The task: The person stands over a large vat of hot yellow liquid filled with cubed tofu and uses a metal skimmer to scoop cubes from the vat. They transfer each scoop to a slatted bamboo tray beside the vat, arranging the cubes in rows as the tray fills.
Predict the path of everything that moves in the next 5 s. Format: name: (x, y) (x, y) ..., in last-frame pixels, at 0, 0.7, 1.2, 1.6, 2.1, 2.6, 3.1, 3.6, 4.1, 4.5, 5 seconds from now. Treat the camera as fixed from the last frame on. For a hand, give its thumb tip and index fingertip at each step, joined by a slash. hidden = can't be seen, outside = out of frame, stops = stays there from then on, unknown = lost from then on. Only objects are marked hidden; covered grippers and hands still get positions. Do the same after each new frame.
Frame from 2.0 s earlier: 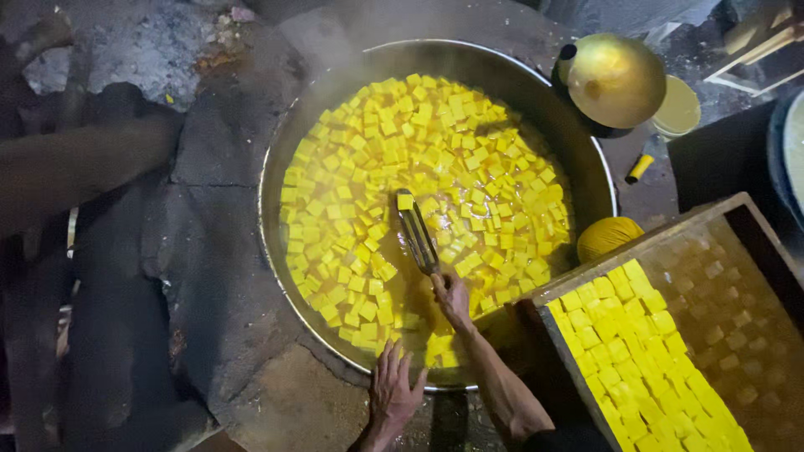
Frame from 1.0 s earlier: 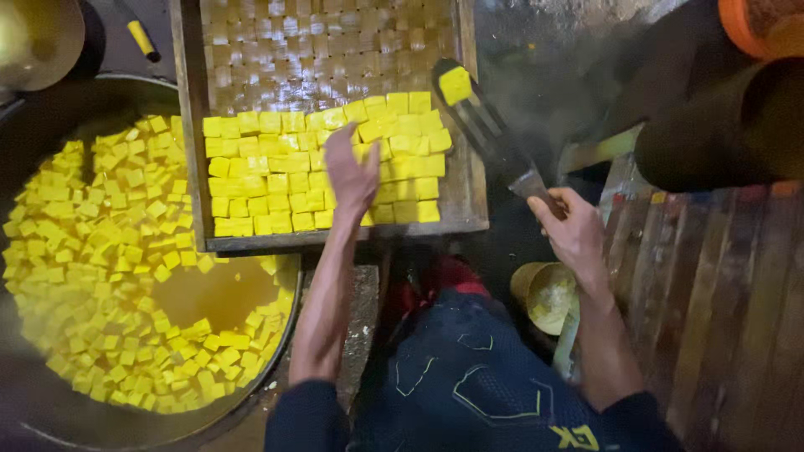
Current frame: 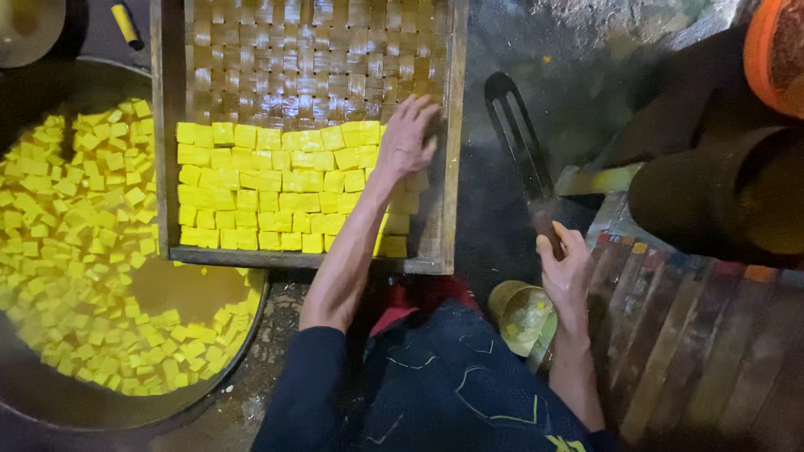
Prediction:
slotted metal skimmer: (521, 153) (267, 187) (259, 260) (239, 271) (168, 258) (226, 271) (205, 292) (199, 296) (197, 260) (109, 243) (246, 99)
scoop of yellow tofu cubes: hidden hidden hidden hidden hidden hidden hidden (170, 302) (179, 253) (94, 225) (209, 82)
left hand: (429, 136)/(429, 108) (240, 301)/(216, 301) (253, 330)/(232, 333) (262, 332)/(243, 333) (260, 331)/(248, 334) (256, 329)/(243, 331) (251, 335)/(239, 337) (249, 338)/(237, 339) (249, 341)/(237, 344) (254, 343)/(244, 346) (205, 346)/(196, 349)
right hand: (542, 237)/(552, 223) (345, 247)/(350, 242) (276, 258)/(300, 243) (254, 275)/(275, 262) (201, 272)/(220, 273) (243, 276)/(255, 262) (215, 297)/(231, 282) (227, 294)/(244, 288) (206, 271)/(231, 266) (155, 267)/(173, 269) (298, 133)/(315, 128)

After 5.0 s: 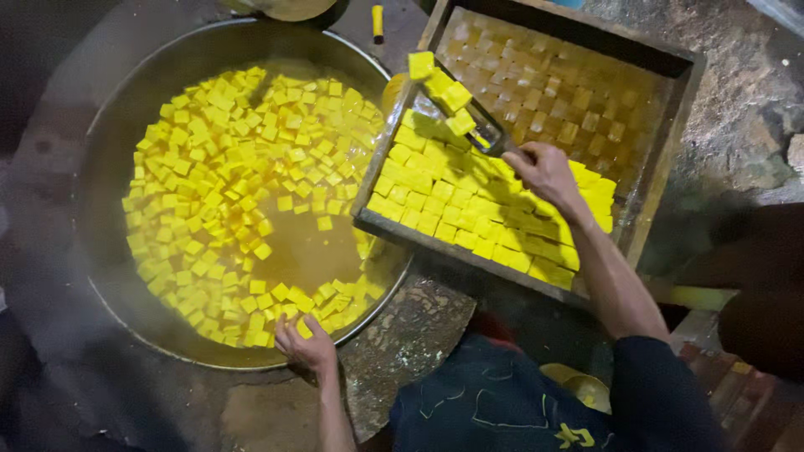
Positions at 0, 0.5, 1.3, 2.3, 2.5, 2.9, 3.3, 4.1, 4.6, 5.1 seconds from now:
slotted metal skimmer: (471, 116) (519, 107) (505, 145) (569, 157) (562, 158) (511, 142) (523, 119) (330, 245) (302, 266) (288, 224)
scoop of yellow tofu cubes: (443, 92) (442, 117) (439, 113) (447, 124) (451, 122) (443, 108) stops
left hand: (308, 316)/(299, 316) (357, 195)/(348, 187) (417, 109)/(434, 97) (469, 148)/(462, 114) (465, 145)/(443, 114) (357, 247)/(345, 238) (281, 340)/(276, 338) (326, 317)/(312, 312) (348, 324)/(331, 320) (350, 330)/(337, 329)
right hand: (506, 158)/(513, 159) (556, 170)/(564, 149) (570, 195)/(571, 176) (601, 223)/(609, 209) (596, 223)/(602, 211) (551, 190)/(558, 179) (571, 167)/(578, 154) (376, 257)/(390, 260) (300, 273)/(311, 278) (296, 242)/(307, 245)

